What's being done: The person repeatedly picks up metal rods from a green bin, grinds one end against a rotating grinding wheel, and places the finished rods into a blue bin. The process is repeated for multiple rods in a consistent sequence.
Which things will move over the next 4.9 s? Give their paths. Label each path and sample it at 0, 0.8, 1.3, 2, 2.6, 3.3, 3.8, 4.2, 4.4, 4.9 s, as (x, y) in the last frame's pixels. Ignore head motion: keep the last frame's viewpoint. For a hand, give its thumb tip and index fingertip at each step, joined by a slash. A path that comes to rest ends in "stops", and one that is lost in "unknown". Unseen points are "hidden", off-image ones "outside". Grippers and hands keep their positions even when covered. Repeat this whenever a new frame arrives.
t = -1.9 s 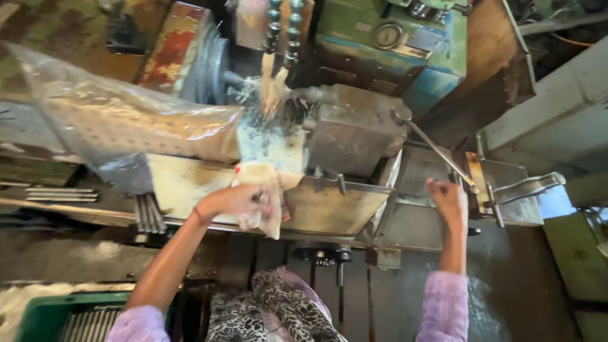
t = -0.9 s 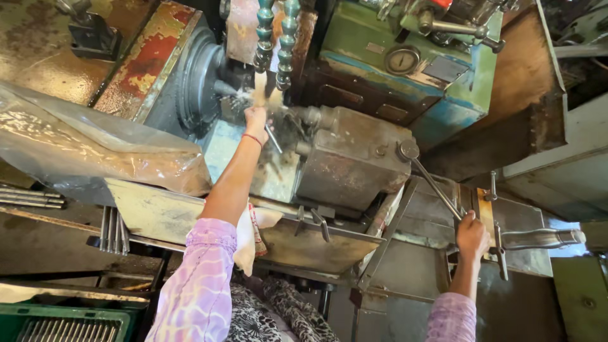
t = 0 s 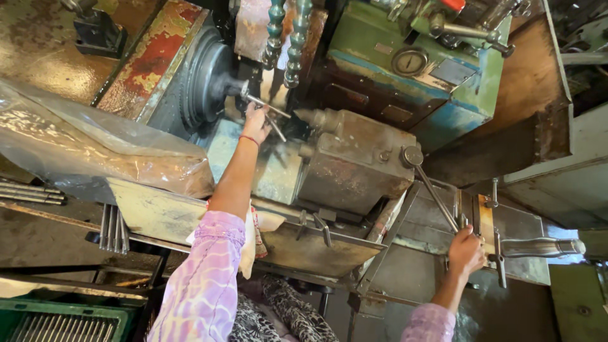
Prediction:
steel rod: (269, 106) (282, 113) (266, 116) (257, 111) (272, 100) (96, 308) outside outside outside outside
steel rod: (274, 126) (277, 113) (272, 113) (270, 108) (261, 110) (244, 113) hidden hidden hidden hidden
ring-shaped drive dog with screw: (245, 91) (260, 94) (238, 107) (234, 105) (244, 73) (99, 296) (25, 336) outside hidden hidden
ring-shaped drive dog with screw: hidden (252, 94) (248, 103) (246, 100) (235, 102) (217, 104) hidden hidden hidden hidden
small metal snap gauge: (323, 230) (323, 230) (323, 230) (323, 230) (323, 230) (315, 235) (165, 319) outside outside outside
left hand: (267, 105)/(263, 98) (279, 102)/(268, 95) (263, 107)/(252, 102) (260, 102)/(247, 97) (269, 78)/(264, 83) (112, 300)/(90, 316) (2, 327)/(11, 306) outside outside outside
right hand: (469, 222)/(466, 234) (479, 218)/(473, 230) (479, 219)/(474, 231) (467, 226)/(465, 240) (386, 311)/(379, 318) (310, 230)/(325, 233) (198, 295)/(198, 289) outside outside outside

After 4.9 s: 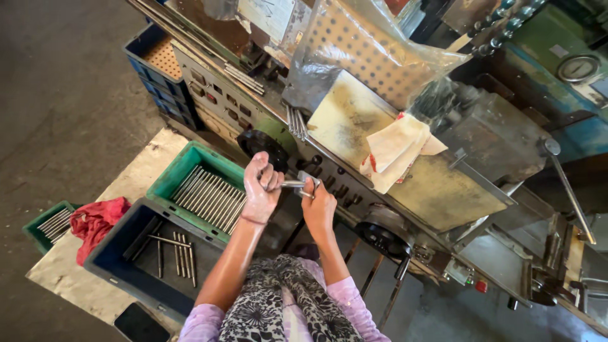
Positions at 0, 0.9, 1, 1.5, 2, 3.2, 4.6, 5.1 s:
steel rod: (289, 183) (262, 169) (265, 176) (266, 195) (242, 173) (221, 265) hidden hidden
steel rod: hidden hidden hidden hidden hidden (187, 235) (343, 201) (351, 215)
ring-shaped drive dog with screw: hidden (263, 165) (266, 173) (269, 192) (274, 177) (373, 233) (362, 191) (353, 214)
small metal snap gauge: (307, 185) (476, 168) (487, 170) stops
left hand: (263, 160)/(261, 164) (280, 162)/(271, 173) (286, 162)/(274, 180) (287, 183)/(265, 191) (260, 160)/(256, 172) (191, 230)/(192, 246) (349, 198)/(352, 184) (355, 226)/(358, 205)
right hand: (308, 180)/(310, 185) (465, 166)/(469, 167) (397, 177)/(393, 173) (294, 181)/(291, 191) (265, 171)/(265, 164) (380, 243)/(383, 239) (374, 208)/(374, 201) (371, 215)/(363, 226)

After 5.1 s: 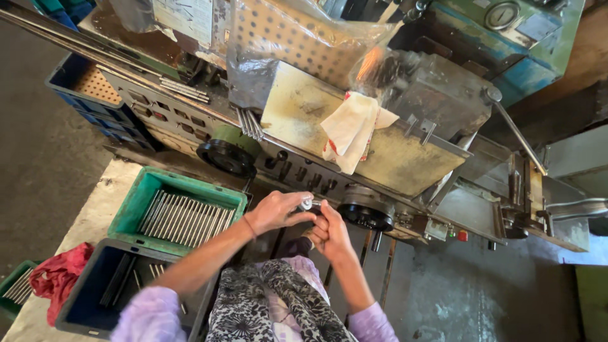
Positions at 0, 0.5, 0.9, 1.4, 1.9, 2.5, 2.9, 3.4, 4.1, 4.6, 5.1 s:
steel rod: hidden hidden hidden hidden hidden hidden hidden hidden (376, 46) (391, 57) (377, 57)
steel rod: (304, 204) (272, 221) (311, 200) (299, 223) (304, 226) (338, 149) (353, 112) (381, 71) (376, 68) (383, 53) (384, 55)
ring-shaped drive dog with screw: (308, 202) (302, 189) (315, 197) (327, 195) (328, 192) (302, 166) (380, 89) hidden hidden (373, 31) (368, 39)
ring-shaped drive dog with screw: hidden hidden hidden hidden hidden hidden hidden hidden (357, 35) (380, 36) (359, 39)
steel tailstock lever: (521, 137) (521, 137) (521, 137) (521, 137) (521, 137) (521, 137) (526, 114) (521, 127) (515, 132) stops
left hand: (311, 214)/(309, 193) (311, 192)/(306, 194) (332, 201)/(324, 198) (337, 202)/(334, 204) (344, 195)/(335, 199) (314, 171)/(304, 161) (389, 102)/(387, 104) (380, 43)/(377, 43) (376, 46)/(370, 41) (392, 41)/(383, 38) (383, 45)/(371, 41)
right hand: (327, 199)/(321, 212) (314, 204)/(322, 202) (332, 212)/(337, 204) (334, 235)/(334, 239) (346, 227)/(345, 235) (378, 175)/(391, 185) (536, 130)/(533, 142) (552, 138)/(546, 152) (548, 146)/(541, 163) (555, 141)/(548, 157) (553, 142)/(546, 157)

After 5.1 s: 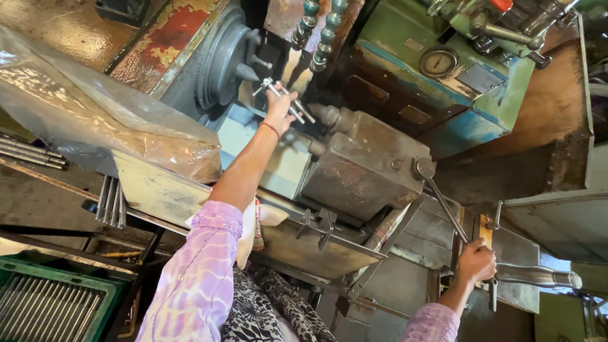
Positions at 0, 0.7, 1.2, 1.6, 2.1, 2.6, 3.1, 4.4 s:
steel rod: (290, 107) (281, 102) (280, 98) (278, 94) (280, 95) (265, 135) (89, 281) outside
steel rod: (299, 105) (289, 100) (288, 97) (288, 93) (289, 93) (286, 89) (286, 89) hidden
ring-shaped drive dog with screw: (276, 86) (266, 87) (266, 84) (264, 80) (264, 81) (262, 77) (262, 77) hidden
ring-shaped drive dog with screw: (266, 85) (255, 90) (258, 88) (255, 84) (254, 84) (269, 119) (94, 274) outside
steel tailstock lever: (448, 210) (448, 212) (450, 212) (445, 211) (451, 224) stops
left hand: (296, 94)/(283, 86) (283, 94)/(270, 86) (284, 93)/(270, 84) (281, 88)/(268, 82) (280, 85)/(268, 79) (290, 134)/(283, 142) (107, 275)/(81, 269) outside
right hand: (484, 234)/(477, 247) (484, 234)/(478, 249) (484, 235)/(477, 247) (470, 241)/(462, 253) (454, 252)/(472, 257) (369, 312)/(364, 309) (254, 287)/(255, 278) outside

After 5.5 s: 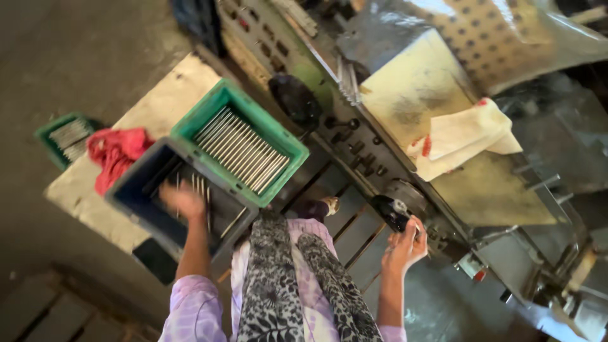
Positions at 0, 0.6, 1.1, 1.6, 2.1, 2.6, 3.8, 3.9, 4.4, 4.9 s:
steel rod: hidden (203, 204) (211, 176) (370, 193) (387, 212) (362, 215) (433, 235) (407, 234) (434, 235) (377, 224)
ring-shaped drive dog with screw: (401, 208) (402, 230) (382, 215) (393, 184) (386, 207) (391, 185) (429, 225) (436, 221) (441, 233) (402, 202)
left hand: (183, 178)/(166, 176) (213, 196)/(201, 207) (228, 185)/(223, 184) (384, 196)/(392, 172) (392, 229)/(401, 206) (408, 195)/(399, 197) (465, 250)/(456, 239) (459, 246)/(449, 240) (465, 251)/(453, 243) (416, 214)/(407, 213)
right hand: (412, 223)/(413, 219) (412, 244)/(411, 240) (391, 230)/(392, 224) (409, 207)/(407, 197) (403, 215)/(392, 212) (412, 211)/(399, 212) (445, 249)/(434, 244) (437, 264)/(420, 263) (460, 287)/(467, 294) (412, 230)/(408, 250)

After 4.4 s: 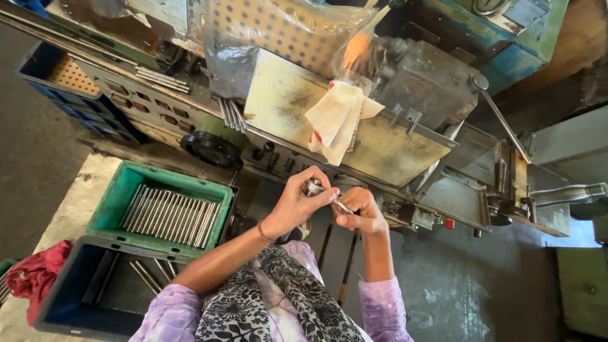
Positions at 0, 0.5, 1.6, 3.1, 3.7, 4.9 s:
steel rod: (310, 191) (283, 206) (285, 138) (363, 67) (361, 68) (372, 37)
ring-shaped drive dog with screw: (314, 187) (298, 180) (292, 105) hidden hidden (354, 21)
steel tailstock lever: (506, 125) (506, 125) (506, 125) (506, 115) stops
left hand: (337, 192)/(327, 190) (310, 184)/(304, 186) (306, 105)/(302, 107) (363, 33)/(361, 34) (359, 36)/(358, 36) (377, 27)/(364, 21)
right hand: (342, 221)/(359, 225) (317, 199)/(325, 216) (490, 176)/(482, 185) (535, 131)/(528, 146) (535, 131)/(528, 144) (540, 129)/(533, 141)

